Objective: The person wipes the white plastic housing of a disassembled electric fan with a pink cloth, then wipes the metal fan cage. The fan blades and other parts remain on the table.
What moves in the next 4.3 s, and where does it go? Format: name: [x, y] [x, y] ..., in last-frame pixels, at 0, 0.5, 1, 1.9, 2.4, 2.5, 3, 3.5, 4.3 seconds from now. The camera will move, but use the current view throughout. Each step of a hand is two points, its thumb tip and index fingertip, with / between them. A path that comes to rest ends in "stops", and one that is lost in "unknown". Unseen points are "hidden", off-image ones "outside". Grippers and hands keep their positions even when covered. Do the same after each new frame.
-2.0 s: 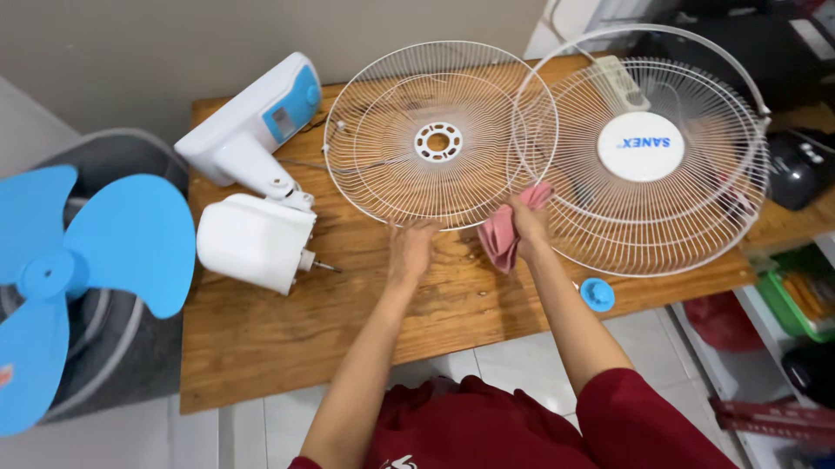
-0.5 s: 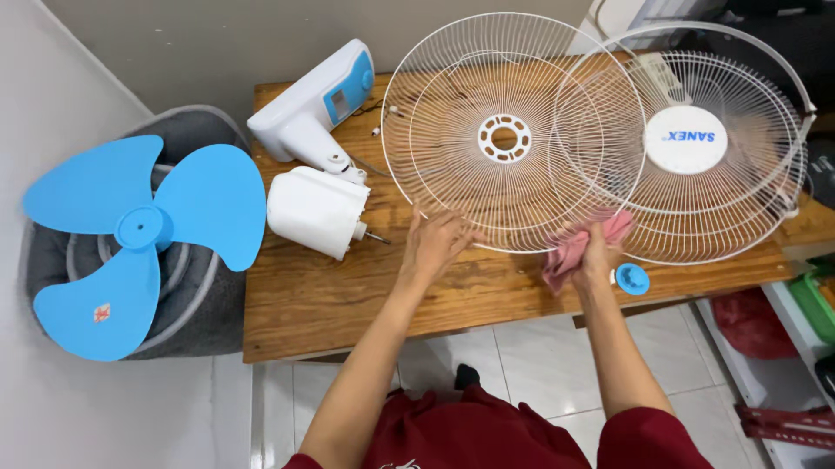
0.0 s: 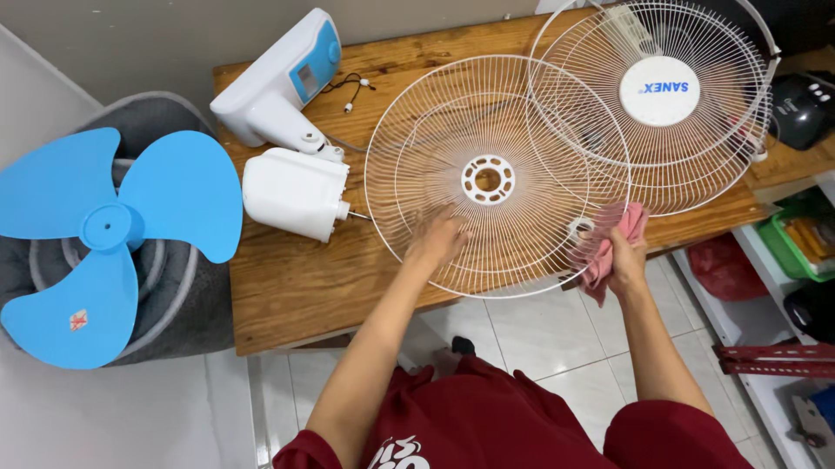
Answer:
pink cloth: [611, 250] [597, 251] [606, 218] [517, 184] [487, 213] [515, 186] [506, 173] [501, 187] [503, 154]
white wire fan cage with open hub: [488, 180] [480, 186] [476, 177] [471, 170] stops
left hand: [470, 235]/[466, 219] [462, 242]/[455, 217] [460, 237]/[453, 208] [452, 240]/[438, 201] [452, 241]/[439, 199] [454, 241]/[441, 199] [455, 242]/[442, 201] [459, 240]/[435, 196] [461, 238]/[428, 191]
right hand: [607, 231]/[618, 208] [595, 230]/[603, 212] [600, 202]/[601, 188] [503, 177]/[522, 160] [502, 235]/[488, 204] [511, 205]/[506, 175] [505, 193]/[502, 164] [514, 200]/[490, 183] [500, 166]/[492, 141]

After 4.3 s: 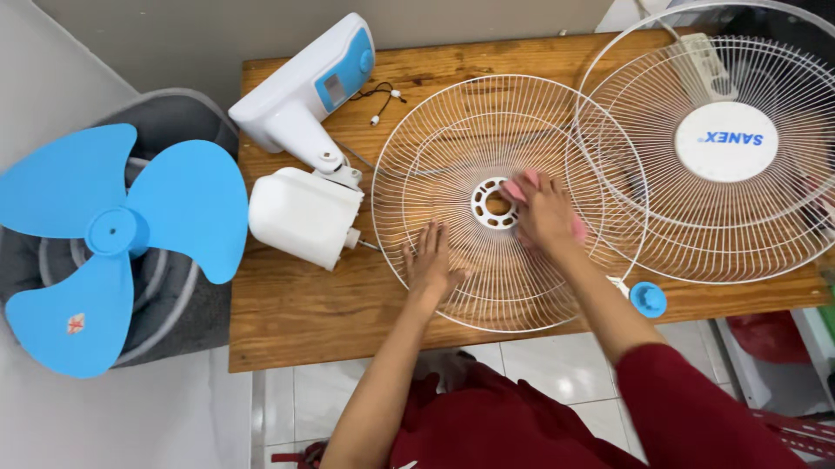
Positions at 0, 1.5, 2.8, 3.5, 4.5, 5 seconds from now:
pink cloth: [528, 193] [482, 212] [457, 270] [457, 267] [470, 243] [444, 288]
left hand: [470, 275]/[443, 220] [450, 244]/[444, 199] [449, 233]/[450, 199] stops
right hand: [524, 205]/[519, 177] [481, 225]/[471, 192] [462, 287]/[451, 257] [471, 282]/[443, 265] [472, 256]/[464, 230] [443, 304]/[421, 287]

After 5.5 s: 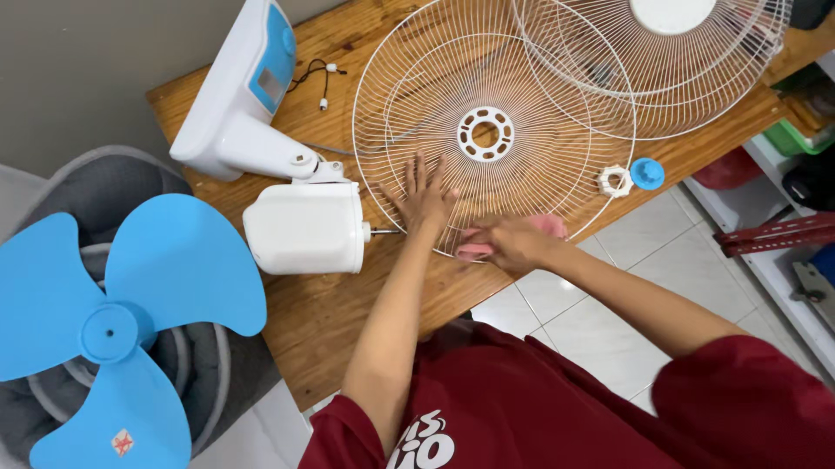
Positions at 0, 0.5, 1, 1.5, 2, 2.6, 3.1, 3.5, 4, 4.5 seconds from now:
pink cloth: [485, 242] [488, 207] [480, 244] [482, 249] [492, 162] [483, 225] [490, 213] [490, 177] [488, 242] [486, 236]
right hand: [485, 257]/[462, 255] [497, 218]/[475, 206] [488, 256]/[459, 247] [481, 265]/[462, 257] [503, 174]/[487, 146] [490, 231]/[464, 218] [504, 222]/[479, 202] [504, 188]/[485, 165] [495, 247]/[471, 243] [486, 243]/[469, 236]

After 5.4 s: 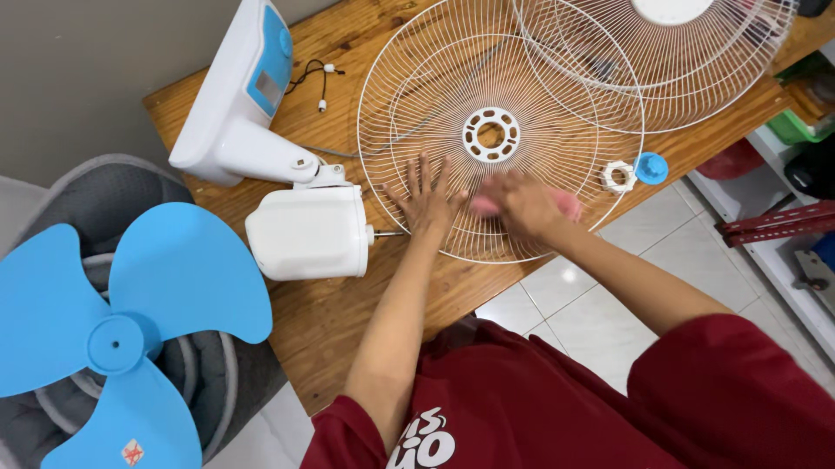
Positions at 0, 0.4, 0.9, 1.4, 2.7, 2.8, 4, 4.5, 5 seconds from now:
pink cloth: [493, 205] [491, 237] [497, 169] [483, 213] [489, 180] [486, 188] [471, 237] [466, 236] [476, 199]
white wire fan cage with open hub: [491, 134] [494, 136] [492, 138] [512, 159] [503, 140] [504, 140] [499, 131] stops
left hand: [468, 192]/[447, 158] [465, 194]/[447, 157] [463, 196]/[447, 157] [458, 194]/[457, 153] [460, 199]/[450, 157] [448, 207]/[450, 159] [449, 200]/[445, 157] stops
right hand: [505, 210]/[480, 189] [497, 244]/[473, 239] [509, 185]/[495, 151] [497, 218]/[470, 197] [499, 187]/[487, 163] [494, 201]/[480, 174] [482, 244]/[453, 234] [472, 242]/[449, 238] [486, 207]/[469, 187]

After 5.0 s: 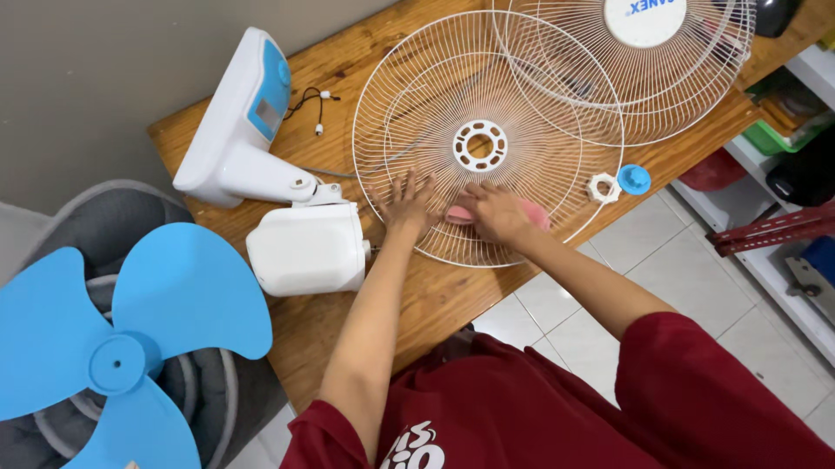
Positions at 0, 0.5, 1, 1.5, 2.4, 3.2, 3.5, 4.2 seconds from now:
pink cloth: [466, 214] [457, 251] [461, 252] [473, 231] [466, 236] [461, 237] [471, 176] [463, 186]
right hand: [476, 221]/[458, 202] [464, 262]/[444, 252] [467, 261]/[448, 250] [486, 237]/[460, 217] [477, 241]/[456, 222] [477, 240]/[455, 217] [480, 188]/[466, 164] [476, 197]/[462, 170]

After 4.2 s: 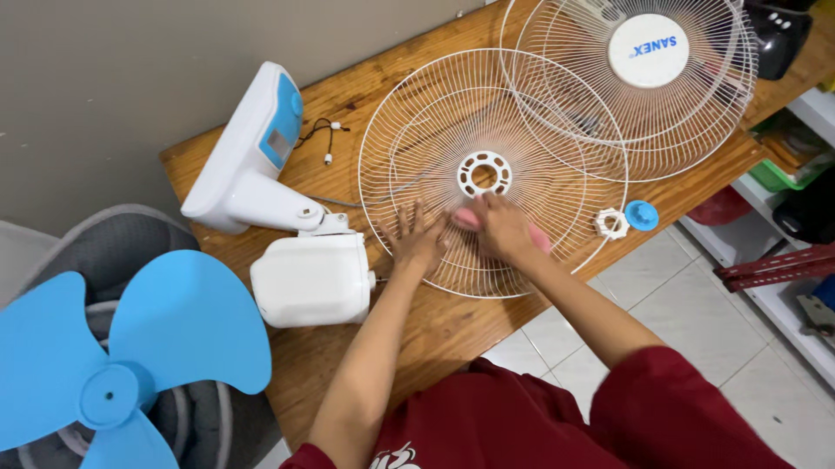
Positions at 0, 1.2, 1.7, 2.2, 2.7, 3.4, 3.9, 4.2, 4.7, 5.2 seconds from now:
pink cloth: [472, 219] [473, 243] [478, 225] [479, 212] [473, 275] [473, 272] [473, 281] [474, 267] [467, 279] [481, 219]
right hand: [485, 230]/[471, 204] [488, 251]/[468, 229] [494, 235]/[481, 210] [494, 224]/[477, 201] [490, 276]/[459, 264] [483, 274]/[457, 263] [473, 293]/[458, 288] [490, 267]/[459, 255] [468, 293]/[452, 282] [496, 232]/[479, 202]

